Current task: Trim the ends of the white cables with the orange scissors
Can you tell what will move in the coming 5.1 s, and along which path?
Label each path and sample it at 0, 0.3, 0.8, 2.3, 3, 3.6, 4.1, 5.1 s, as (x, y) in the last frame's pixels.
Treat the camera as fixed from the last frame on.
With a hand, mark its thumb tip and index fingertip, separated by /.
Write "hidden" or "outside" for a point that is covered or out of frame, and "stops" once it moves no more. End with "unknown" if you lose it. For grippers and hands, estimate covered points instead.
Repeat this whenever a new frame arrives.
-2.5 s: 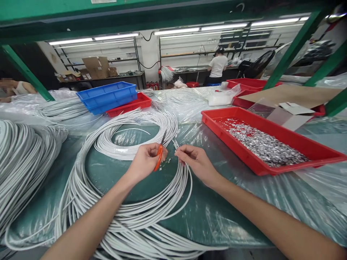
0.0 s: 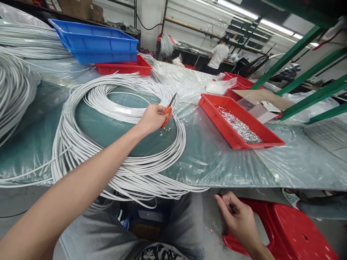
orange-handled scissors: (169, 111) (168, 112) (166, 112) (177, 126) (177, 126) stops
white cable: hidden hidden (178, 155) (191, 160) (194, 159) (194, 158) (195, 161) (191, 162)
left hand: (171, 117)/(170, 120) (173, 118)/(169, 120) (174, 114)/(168, 119) (183, 129)/(174, 132) (183, 129)/(169, 129) (183, 131)/(168, 132) (179, 131)/(168, 132) (183, 131)/(170, 132)
right hand: (216, 197)/(229, 213) (214, 176)/(225, 188) (181, 127)/(188, 129) (195, 116)/(187, 123) (197, 115)/(189, 125) (195, 117)/(193, 125) (193, 117)/(185, 127) (191, 119)/(186, 125)

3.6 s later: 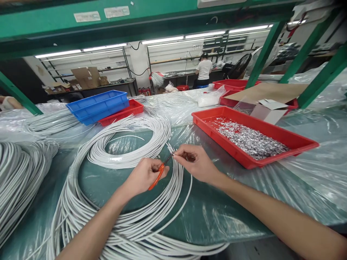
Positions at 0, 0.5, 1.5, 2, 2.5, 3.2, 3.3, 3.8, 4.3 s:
orange-handled scissors: (162, 169) (162, 169) (162, 168) (161, 172) (158, 161) stops
white cable: (183, 207) (186, 211) (184, 212) (185, 212) (185, 213) (184, 214) (184, 214) stops
left hand: (170, 170)/(154, 176) (168, 169)/(157, 174) (171, 170)/(157, 174) (171, 170)/(158, 179) (170, 162)/(165, 164) (173, 165)/(166, 165) (171, 166)/(166, 166) (167, 166)/(163, 166) (173, 163)/(166, 164)
right hand: (174, 155)/(177, 161) (172, 156)/(171, 164) (173, 156)/(172, 162) (172, 157)/(177, 163) (170, 159)/(173, 165) (172, 162)/(172, 169) (172, 162)/(172, 169) (170, 162)/(170, 168) (171, 161)/(173, 169)

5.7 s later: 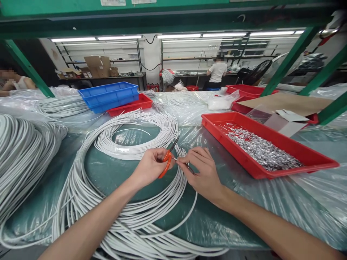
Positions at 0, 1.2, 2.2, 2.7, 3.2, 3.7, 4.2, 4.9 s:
left hand: (173, 165)/(173, 164) (177, 164)/(171, 165) (181, 160)/(173, 163) (174, 162)/(170, 164) stops

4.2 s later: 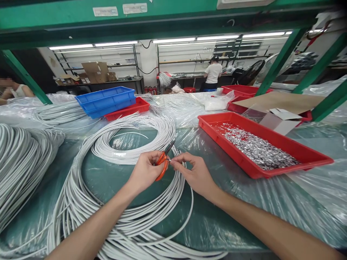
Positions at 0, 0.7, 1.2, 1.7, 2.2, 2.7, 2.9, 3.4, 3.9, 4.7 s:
orange-handled scissors: (164, 159) (164, 159) (164, 159) (163, 158) (159, 156) (156, 153) (156, 153) (161, 159) (158, 155) (157, 157)
white cable: (189, 217) (188, 219) (189, 220) (190, 220) (188, 217) (188, 222) (189, 222) (191, 225) stops
left hand: (169, 163)/(168, 166) (170, 163)/(167, 167) (171, 163)/(169, 166) (171, 163)/(168, 165) (169, 157)/(166, 156) (167, 152)/(163, 158) (168, 152)/(163, 157) (174, 160)/(164, 166) (171, 155)/(166, 162) (171, 156)/(164, 163)
right hand: (172, 161)/(172, 167) (172, 161)/(172, 169) (171, 160)/(172, 171) (172, 160)/(176, 173) (172, 158)/(175, 169) (172, 158)/(174, 168) (173, 158)/(174, 168) (171, 162)/(173, 171) (169, 163)/(169, 164) (172, 165)/(167, 155)

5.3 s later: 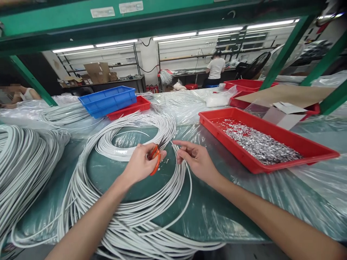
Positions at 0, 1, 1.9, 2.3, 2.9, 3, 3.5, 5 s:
orange-handled scissors: (157, 154) (163, 160) (161, 160) (159, 155) (162, 156) (159, 156) (161, 160) (164, 161)
white cable: (185, 209) (188, 213) (189, 212) (190, 213) (187, 213) (187, 213) (189, 214) (190, 216)
left hand: (164, 153)/(154, 160) (166, 161)/(155, 165) (167, 162)/(152, 166) (171, 156)/(166, 159) (167, 157)/(165, 163) (169, 157)/(167, 162) (168, 165)/(168, 167) (165, 168)/(165, 170)
right hand: (177, 149)/(171, 142) (174, 154)/(167, 147) (175, 155)/(167, 148) (174, 160)/(166, 142) (170, 159)/(173, 167) (170, 159)/(172, 168) (169, 161)/(172, 170) (167, 165)/(172, 171)

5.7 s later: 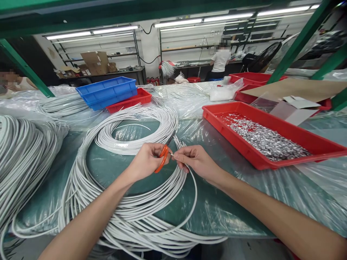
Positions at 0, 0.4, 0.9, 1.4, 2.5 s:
orange-handled scissors: (165, 153) (164, 153) (163, 152) (163, 152) (159, 146)
left hand: (169, 159)/(171, 159) (170, 158)/(171, 156) (171, 157)/(170, 155) (170, 156)/(169, 156) (168, 147)/(166, 151)
right hand: (173, 154)/(177, 163) (174, 152)/(174, 160) (173, 153)/(174, 160) (173, 153)/(174, 163) (176, 151)/(182, 158)

